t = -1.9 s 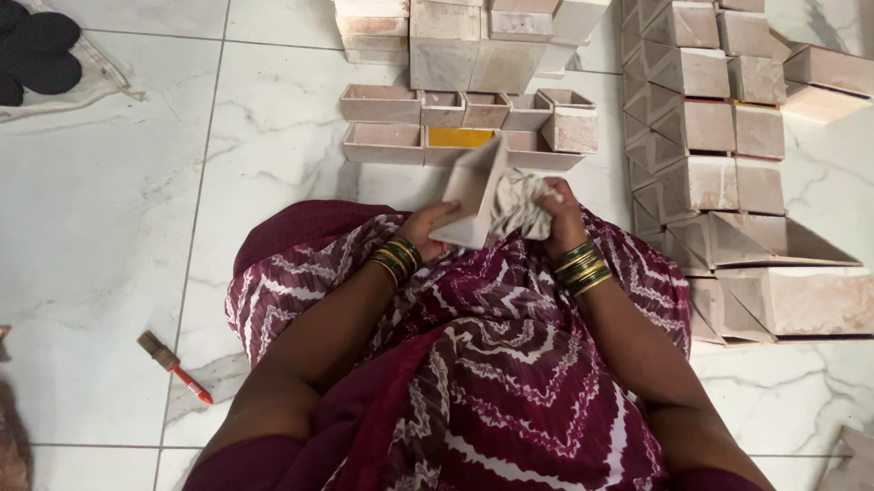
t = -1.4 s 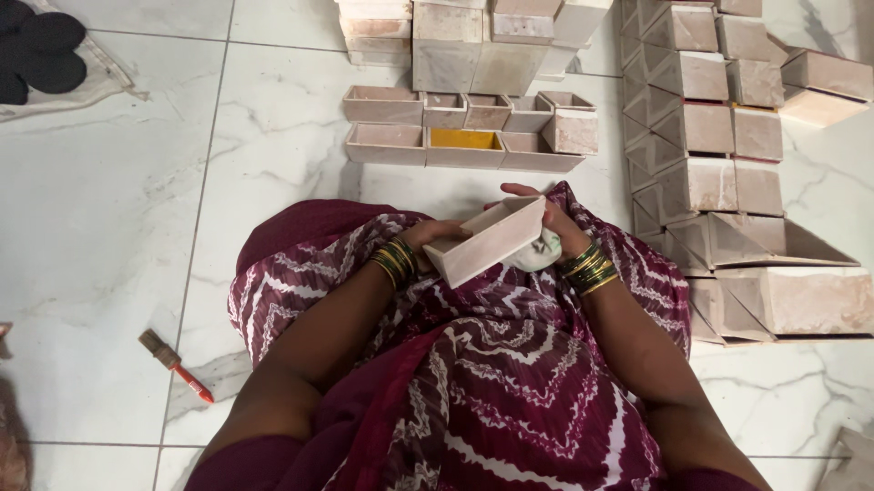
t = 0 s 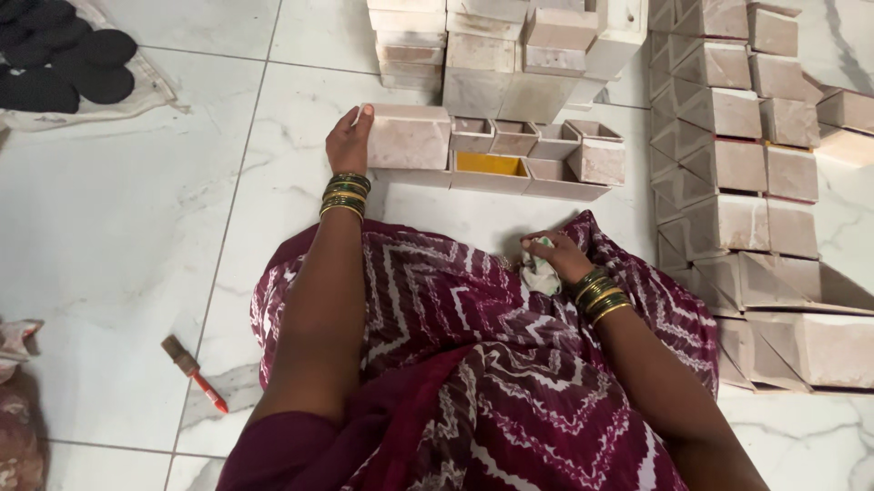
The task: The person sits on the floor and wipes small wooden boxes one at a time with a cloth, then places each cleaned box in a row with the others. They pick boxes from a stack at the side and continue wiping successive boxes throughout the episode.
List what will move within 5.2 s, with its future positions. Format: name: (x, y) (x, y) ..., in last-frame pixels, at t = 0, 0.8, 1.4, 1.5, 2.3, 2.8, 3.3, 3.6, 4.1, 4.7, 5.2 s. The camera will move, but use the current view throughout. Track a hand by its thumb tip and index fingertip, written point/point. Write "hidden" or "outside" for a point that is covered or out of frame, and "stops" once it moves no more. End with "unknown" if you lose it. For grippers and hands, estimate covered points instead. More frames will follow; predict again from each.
long tapered wooden box: (408, 138) (415, 131) (420, 124) (422, 133) (421, 135) (418, 128) (423, 139) (397, 102) (312, 114) (354, 127) (351, 123)
left hand: (372, 101)/(359, 102) (381, 110)/(366, 105) (385, 126)/(367, 90) (386, 128)/(374, 91) (388, 124)/(380, 115) (388, 122)/(379, 106) (392, 122)/(389, 118) (350, 102)/(358, 107) (316, 113)/(303, 126) (368, 150)/(363, 146) (350, 151)/(352, 139)

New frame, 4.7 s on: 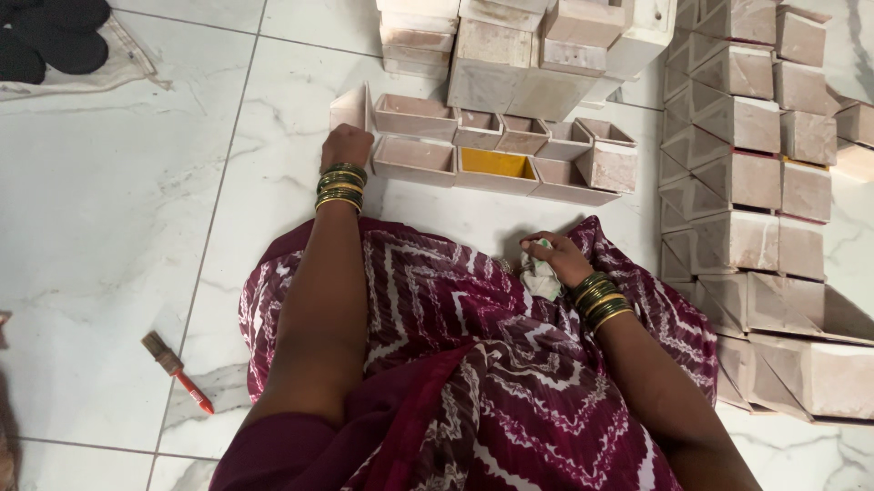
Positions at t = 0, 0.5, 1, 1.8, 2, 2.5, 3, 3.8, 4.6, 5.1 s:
crumpled off-white cloth: (538, 274) (538, 274) (539, 274) (540, 274) (540, 274) (539, 270) (536, 266) (527, 251) stops
long tapered wooden box: (351, 112) (348, 108) (315, 154) (290, 157) (296, 183) (357, 201) (413, 211) (414, 199) (411, 193) (409, 192)
left hand: (365, 137)/(360, 132) (346, 137)/(348, 124) (314, 137)/(312, 134) (346, 161)/(334, 156) (354, 167)/(345, 164) (408, 189)/(404, 187) (413, 196)/(411, 167) (431, 203)/(413, 202) (425, 197)/(406, 195) (424, 199)/(404, 194)
right hand: (527, 246)/(523, 247) (527, 244)/(522, 245) (527, 245)/(523, 245) (528, 245)/(524, 246) (527, 245)/(525, 246) (526, 242)/(524, 242) (525, 241)/(524, 241) (514, 255)/(522, 238) stops

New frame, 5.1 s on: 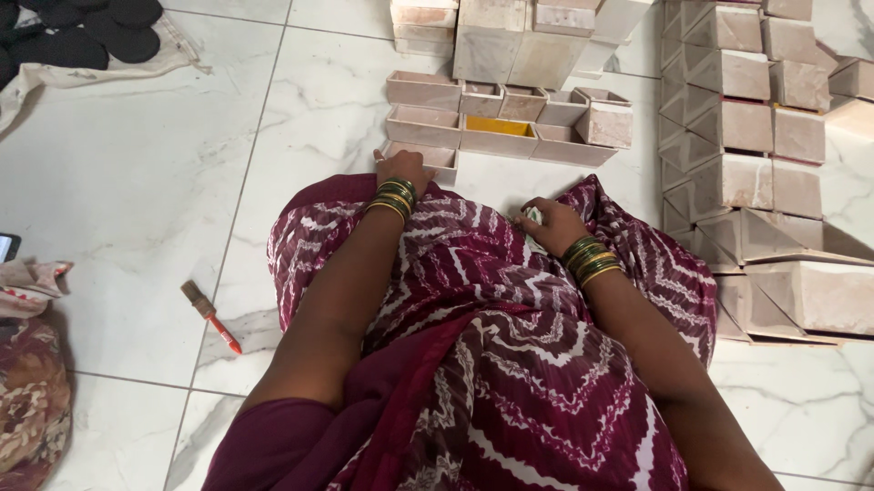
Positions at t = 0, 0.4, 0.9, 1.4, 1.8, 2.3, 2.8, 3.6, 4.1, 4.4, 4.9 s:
crumpled off-white cloth: (533, 215) (552, 219) (587, 197) (567, 202) (567, 203) (580, 208) (620, 210) (692, 182) (487, 245) (568, 213) (564, 227)
long tapered wooden box: (806, 237) (806, 237) (806, 237) (806, 237) (806, 237) (806, 237) (806, 237) (798, 173) (542, 223) (525, 228) (494, 188)
left hand: (435, 172)/(417, 170) (444, 179)/(432, 166) (504, 277)/(496, 276) (487, 247)/(488, 243) (481, 243)/(486, 236) (478, 250)/(485, 240) (479, 251)/(485, 240) (494, 228)/(502, 203) (494, 212)/(507, 218) (500, 207)/(514, 212) (487, 185)/(484, 197)
right hand: (517, 221)/(527, 208) (557, 190)/(553, 187) (611, 168)/(603, 169) (589, 171)/(581, 175) (590, 170)/(582, 174) (603, 179)/(597, 181) (636, 183)/(646, 176) (705, 192)/(724, 182) (506, 255)/(492, 234) (574, 225)/(570, 206) (595, 204)/(590, 219)

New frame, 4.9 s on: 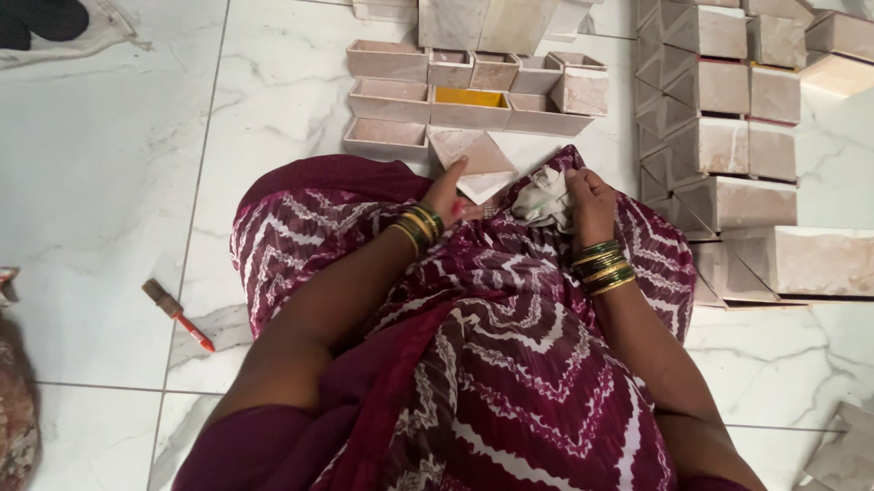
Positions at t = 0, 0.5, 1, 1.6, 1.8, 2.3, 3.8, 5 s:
crumpled off-white cloth: (542, 198) (519, 204) (517, 203) (515, 204) (512, 205) (512, 204) (503, 206) (783, 218)
long tapered wooden box: (471, 162) (486, 154) (488, 156) (472, 152) stops
long tapered wooden box: (817, 261) (817, 261) (817, 261) (817, 261) (817, 261) (817, 261) (817, 261) (799, 252)
left hand: (464, 160)/(462, 172) (505, 184)/(474, 161) (467, 164)/(470, 151) (468, 166)/(458, 164) (466, 163)/(455, 164) (464, 157)/(454, 158) (425, 138)/(434, 142) (426, 145)/(431, 141)
right hand: (571, 172)/(567, 188) (520, 196)/(529, 177) (518, 191)/(536, 168) (519, 197)/(524, 181) (514, 195)/(518, 180) (513, 197)/(515, 190) (499, 217)/(508, 200) (734, 237)/(816, 210)

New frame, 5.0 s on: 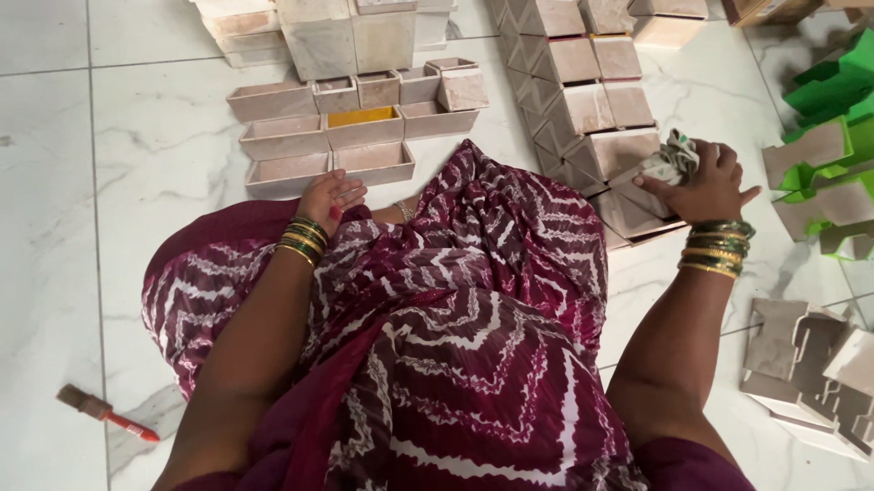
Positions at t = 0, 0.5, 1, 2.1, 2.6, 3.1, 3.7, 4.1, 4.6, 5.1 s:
crumpled off-white cloth: (669, 160) (678, 152) (436, 195) (473, 199) (452, 215) (495, 182) (490, 185) (483, 179) (483, 175) (508, 154)
long tapered wooden box: (687, 184) (670, 180) (438, 174) (388, 158) (426, 189) (490, 128) (486, 137) (473, 130) (476, 125) (496, 84)
left hand: (340, 170)/(345, 166) (343, 173)/(347, 164) (396, 188)/(428, 187) (364, 176)/(357, 147) (419, 219)/(427, 191) (379, 199)/(383, 182) (390, 221)/(392, 207) (409, 248)/(403, 247) (413, 243)/(409, 236) (411, 237)/(409, 222)
right hand: (636, 186)/(693, 146) (642, 174)/(705, 135) (424, 232)/(438, 163) (491, 162)/(486, 171) (445, 204)/(449, 186) (515, 151)/(525, 143) (506, 152)/(515, 147) (499, 144)/(506, 137) (498, 135)/(506, 128) (527, 110)/(535, 100)

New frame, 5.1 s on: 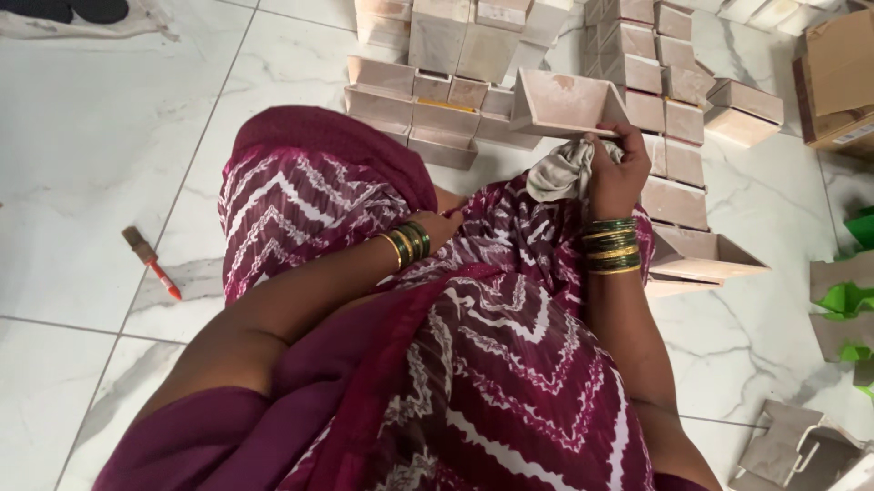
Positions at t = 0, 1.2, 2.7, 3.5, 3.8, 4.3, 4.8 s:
crumpled off-white cloth: (561, 172) (524, 212) (542, 189) (542, 184) (538, 180) (558, 209) (540, 210)
long tapered wooden box: (569, 105) (513, 173) (505, 175) stops
small square wooden box: (541, 111) (541, 111) (540, 125) stops
left hand: (450, 230)/(453, 218) (462, 270)/(465, 266) (458, 273)/(458, 269) (456, 275)/(457, 270) (455, 278)/(456, 269) (467, 229)/(465, 227) (463, 208)/(466, 206)
right hand: (590, 138)/(599, 132) (524, 192)/(529, 186) (541, 153)/(558, 137) (540, 143)/(549, 131) (535, 143)/(565, 125) (546, 192)/(559, 185) (518, 199)/(543, 183)

